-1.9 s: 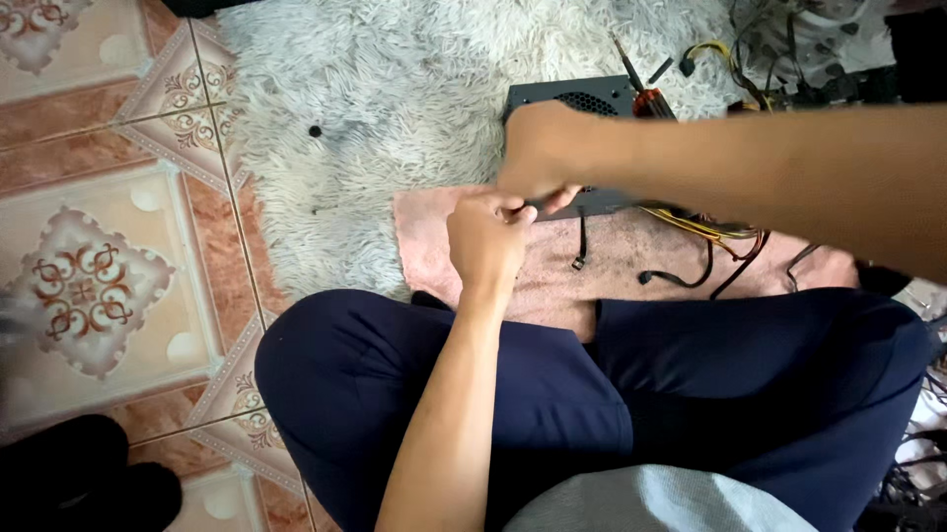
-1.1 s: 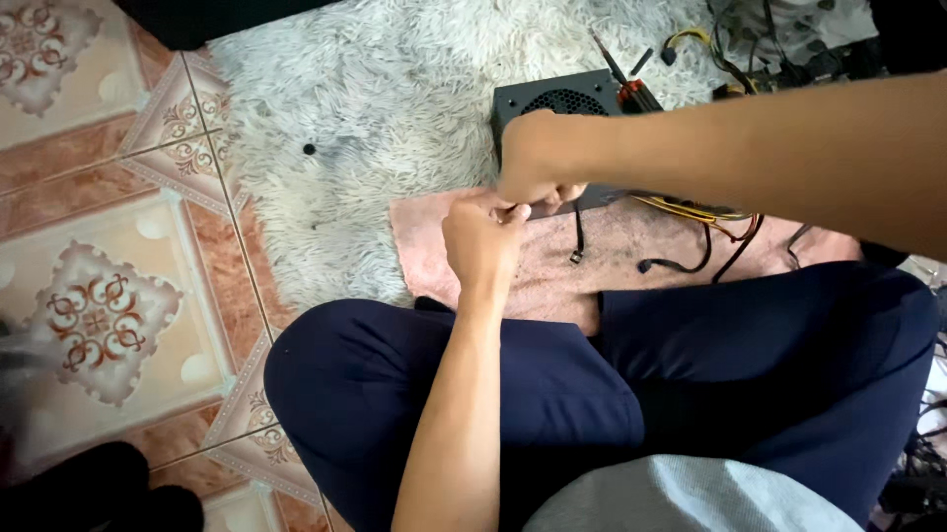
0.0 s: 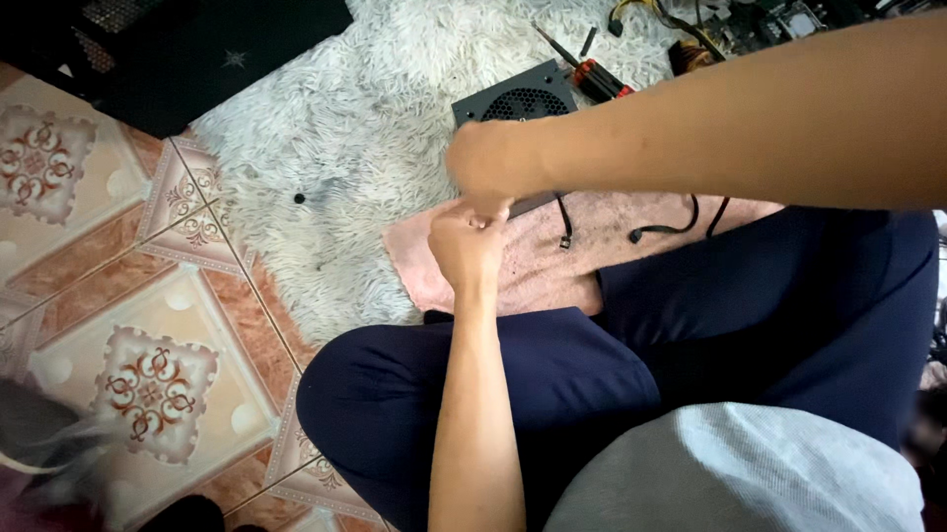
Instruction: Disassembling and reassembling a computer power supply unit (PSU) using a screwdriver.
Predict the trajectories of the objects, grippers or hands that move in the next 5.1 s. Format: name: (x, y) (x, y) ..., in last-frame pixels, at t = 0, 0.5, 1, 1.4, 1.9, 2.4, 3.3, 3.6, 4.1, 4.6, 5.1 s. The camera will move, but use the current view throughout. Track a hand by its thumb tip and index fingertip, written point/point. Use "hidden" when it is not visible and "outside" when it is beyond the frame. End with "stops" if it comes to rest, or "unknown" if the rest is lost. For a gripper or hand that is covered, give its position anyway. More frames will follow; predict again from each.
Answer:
black power supply unit with cables: (518, 124) (524, 131) (519, 133) (520, 136) (525, 134) (519, 121) (540, 119) (558, 121) (563, 116) (574, 114) (571, 118)
black-handled screwdriver: hidden hidden hidden hidden hidden hidden (604, 113) (626, 124) (655, 142) (669, 146) (670, 145)
left hand: (506, 212)/(494, 214) (496, 214)/(493, 216) (500, 214)/(493, 207) (486, 218)/(487, 217) (501, 206)/(490, 200) (497, 212)/(495, 210) (521, 173)/(509, 211) (543, 148)/(528, 174) (554, 166)/(541, 193) (583, 163)/(561, 170) (583, 165)/(563, 166)
right hand: (489, 203)/(497, 189) (478, 213)/(493, 194) (502, 190)/(523, 193) (462, 202)/(474, 214) (484, 184)/(499, 197) (495, 199)/(498, 206) (611, 115)/(592, 135) (639, 124)/(616, 141) (669, 144)/(640, 134) (677, 148)/(654, 143) (679, 145)/(663, 141)

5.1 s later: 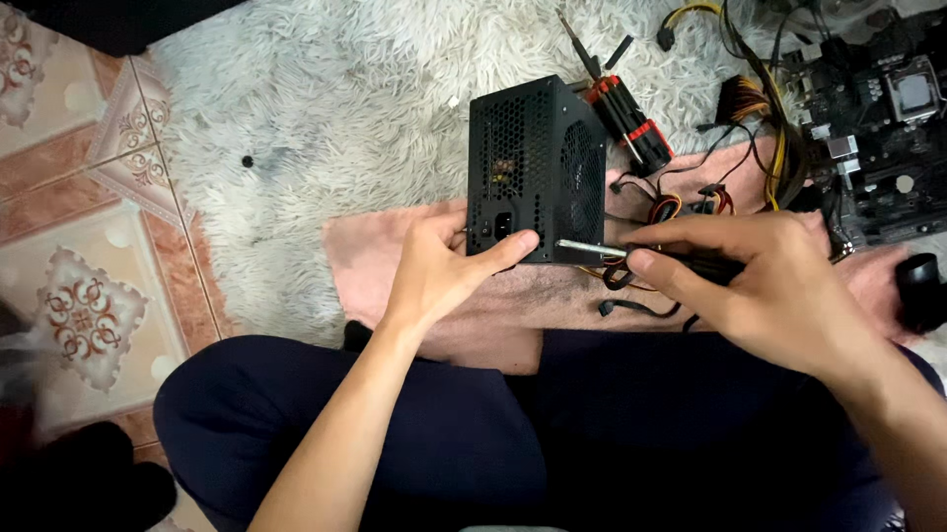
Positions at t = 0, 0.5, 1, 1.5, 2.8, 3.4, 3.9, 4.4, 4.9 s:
black-handled screwdriver: (633, 256) (632, 261) (612, 252) (633, 261) (608, 263) (630, 254) (642, 261) (610, 257) (641, 256)
left hand: (528, 241)/(517, 225) (535, 246)/(518, 239) (539, 248)/(519, 229) (553, 251)/(526, 236) (548, 259)/(526, 239) (549, 242)/(531, 222) (548, 249)/(526, 244) (543, 245)/(524, 228) (542, 243)/(525, 232)
right hand: (640, 263)/(630, 244) (634, 270)/(624, 253) (618, 243)/(673, 308) (634, 276)/(617, 249) (670, 257)/(629, 250) (637, 247)/(691, 293) (642, 294)/(621, 244) (658, 277)/(637, 251) (632, 221)/(620, 301)

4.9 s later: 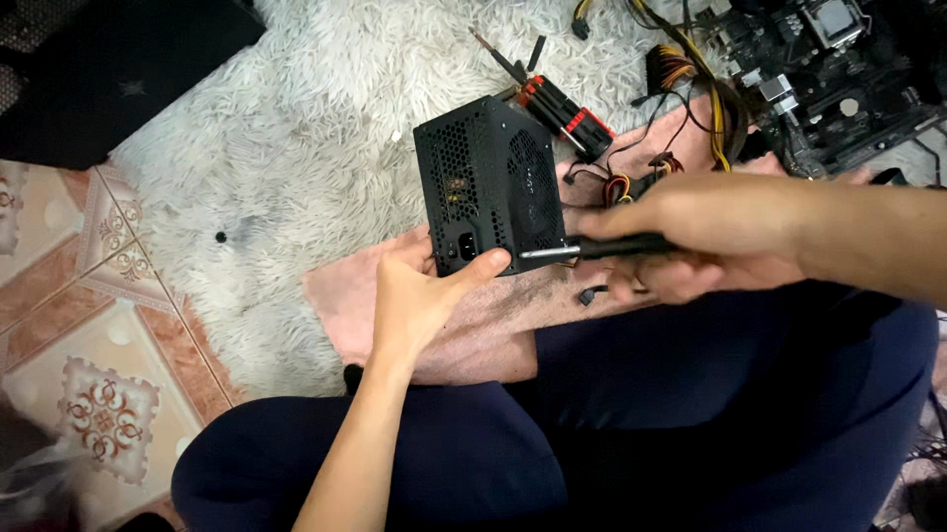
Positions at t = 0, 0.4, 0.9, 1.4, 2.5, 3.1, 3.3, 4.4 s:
black power supply unit with cables: (490, 186) (486, 194) (481, 188) (479, 188) (484, 190) (472, 191) (465, 193) (442, 198)
black-handled screwdriver: (589, 248) (543, 264) (550, 252) (573, 245) (548, 259) (552, 253) (573, 261) (500, 240)
left hand: (498, 255)/(483, 248) (493, 263)/(475, 252) (490, 256)/(476, 246) (486, 259)/(473, 247) (494, 257)/(479, 244) (470, 264)/(459, 250) (452, 267)/(450, 240) (354, 229)/(399, 256)
right hand: (570, 218)/(582, 295) (589, 265)/(555, 252) (553, 238)/(601, 287) (560, 203)/(563, 244) (570, 281)/(568, 249) (556, 261)/(561, 235) (586, 270)/(559, 230) (472, 251)/(464, 240)

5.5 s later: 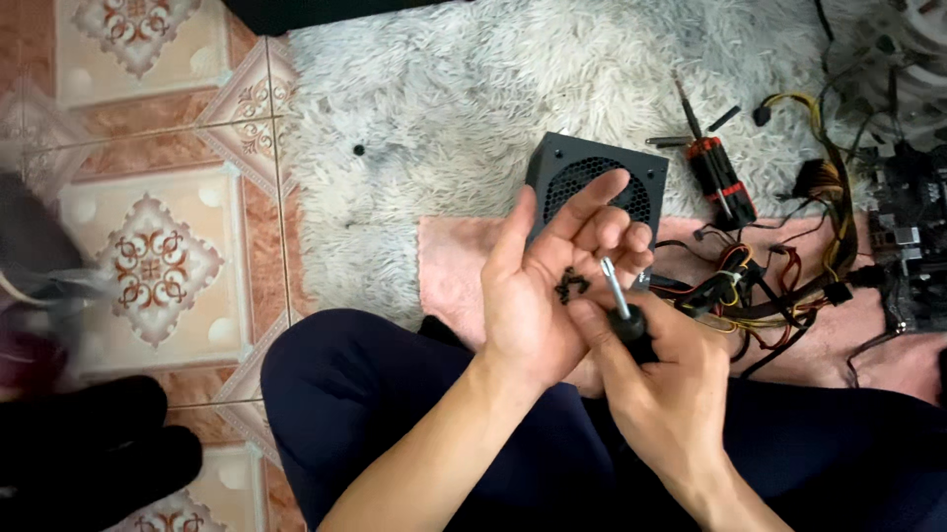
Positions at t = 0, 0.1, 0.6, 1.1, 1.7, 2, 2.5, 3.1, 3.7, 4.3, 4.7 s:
black power supply unit with cables: (595, 192) (595, 192) (595, 192) (595, 192) (595, 192) (595, 192) (602, 214) (621, 279) (541, 261) (624, 280) (641, 275)
black-handled screwdriver: (627, 319) (631, 321) (639, 320) (681, 328) (728, 319) (728, 302) (640, 310) (698, 267) (792, 269) (755, 329) (755, 329)
left hand: (525, 191)/(622, 183) (522, 194)/(618, 182) (509, 190)/(621, 180) (506, 203)/(594, 200) (429, 182)/(510, 205) (527, 121)/(532, 143) (598, 100)/(570, 122) (583, 266)/(585, 235) (505, 224)/(538, 250) (609, 270)/(605, 261) (665, 284)/(661, 246)
right hand: (585, 313)/(588, 298) (584, 311)/(589, 288) (581, 308)/(576, 301) (628, 320)/(620, 330) (693, 300)/(680, 344) (705, 293)/(689, 295) (667, 295)/(648, 265) (720, 260)/(703, 298) (820, 282)/(828, 280) outside outside

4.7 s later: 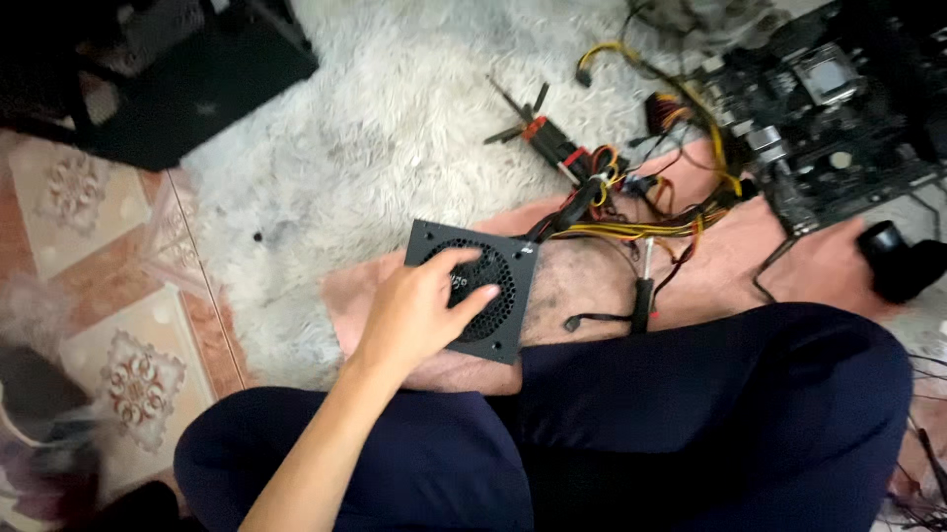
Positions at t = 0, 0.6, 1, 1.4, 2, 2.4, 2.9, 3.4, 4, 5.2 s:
left hand: (485, 292)/(478, 258) (521, 285)/(493, 244) (525, 280)/(499, 241) (527, 282)/(497, 241) (527, 281)/(506, 240) stops
right hand: (889, 288)/(877, 281) (538, 287)/(535, 297) (544, 288)/(538, 290) (549, 286)/(542, 287) (540, 279)/(535, 289) (536, 278)/(534, 290) (538, 284)/(532, 285) (537, 281)/(533, 289) (537, 274)/(538, 294) (535, 274)/(537, 300)

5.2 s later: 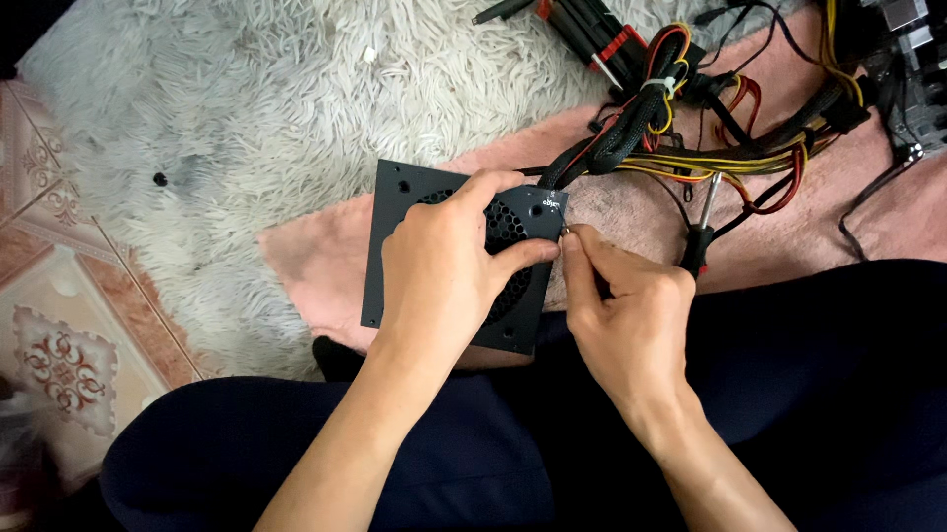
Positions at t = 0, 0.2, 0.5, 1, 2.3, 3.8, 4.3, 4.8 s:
thin metal pick tool: (565, 228) (566, 225) (581, 229) (592, 230) (586, 219) (589, 225) (587, 224) (561, 201)
left hand: (555, 247)/(523, 189) (553, 248)/(523, 190) (555, 250)/(524, 189) (550, 203)/(523, 197) (514, 196)/(522, 192) stops
right hand: (571, 240)/(573, 278) (572, 236)/(574, 274) (591, 241)/(578, 240) (609, 246)/(596, 243) (567, 211)/(562, 200) (563, 211)/(561, 206) (566, 214)/(566, 208) (565, 219)/(566, 217)

